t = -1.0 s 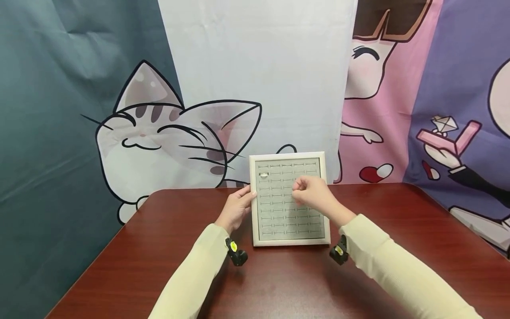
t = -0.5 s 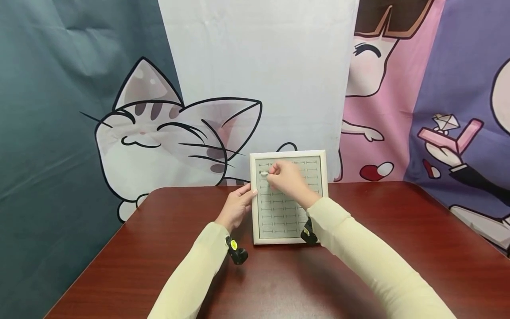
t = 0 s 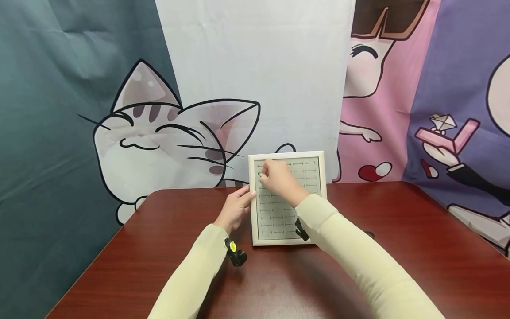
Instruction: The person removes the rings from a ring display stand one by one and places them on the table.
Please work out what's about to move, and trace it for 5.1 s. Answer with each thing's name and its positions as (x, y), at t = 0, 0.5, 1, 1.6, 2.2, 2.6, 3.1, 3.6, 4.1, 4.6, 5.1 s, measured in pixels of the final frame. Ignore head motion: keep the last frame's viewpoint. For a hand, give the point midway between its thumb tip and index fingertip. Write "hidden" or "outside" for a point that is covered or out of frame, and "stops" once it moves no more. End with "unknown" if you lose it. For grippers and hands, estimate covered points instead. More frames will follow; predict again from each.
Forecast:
wide silver ring: (262, 175) (262, 174) (263, 174) (264, 176) (267, 174) (272, 177) (292, 177) (318, 180) (337, 193) (361, 210) (373, 228)
right hand: (264, 176) (265, 177) (265, 176) (266, 178) (269, 178) (275, 182) (296, 183) (321, 186) (342, 200) (364, 217) (376, 235)

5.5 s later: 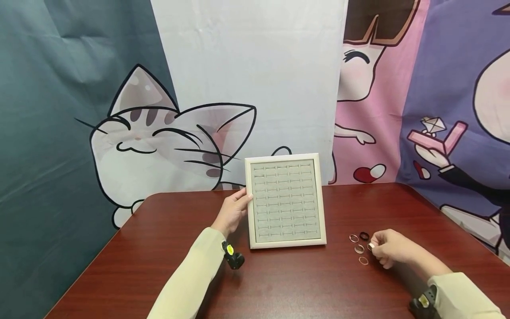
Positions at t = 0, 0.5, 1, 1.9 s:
right hand: (377, 255) (383, 261) (385, 263) unknown

